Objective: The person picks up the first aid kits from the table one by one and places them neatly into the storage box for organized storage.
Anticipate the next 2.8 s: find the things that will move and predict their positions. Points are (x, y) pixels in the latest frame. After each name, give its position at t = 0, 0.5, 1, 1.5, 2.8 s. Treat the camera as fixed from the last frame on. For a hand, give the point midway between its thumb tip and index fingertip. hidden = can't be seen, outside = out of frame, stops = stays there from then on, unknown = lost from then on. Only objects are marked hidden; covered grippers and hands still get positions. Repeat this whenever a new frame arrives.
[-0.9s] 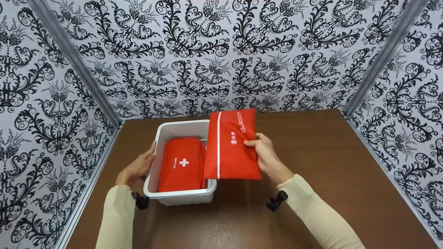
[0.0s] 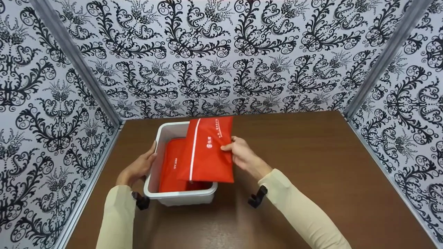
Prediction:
flat red first aid pouch with white stripe: (208, 150) (201, 151) (193, 153) (187, 155) (183, 161)
right hand: (223, 146) (214, 146) (206, 148) (201, 150) (192, 159)

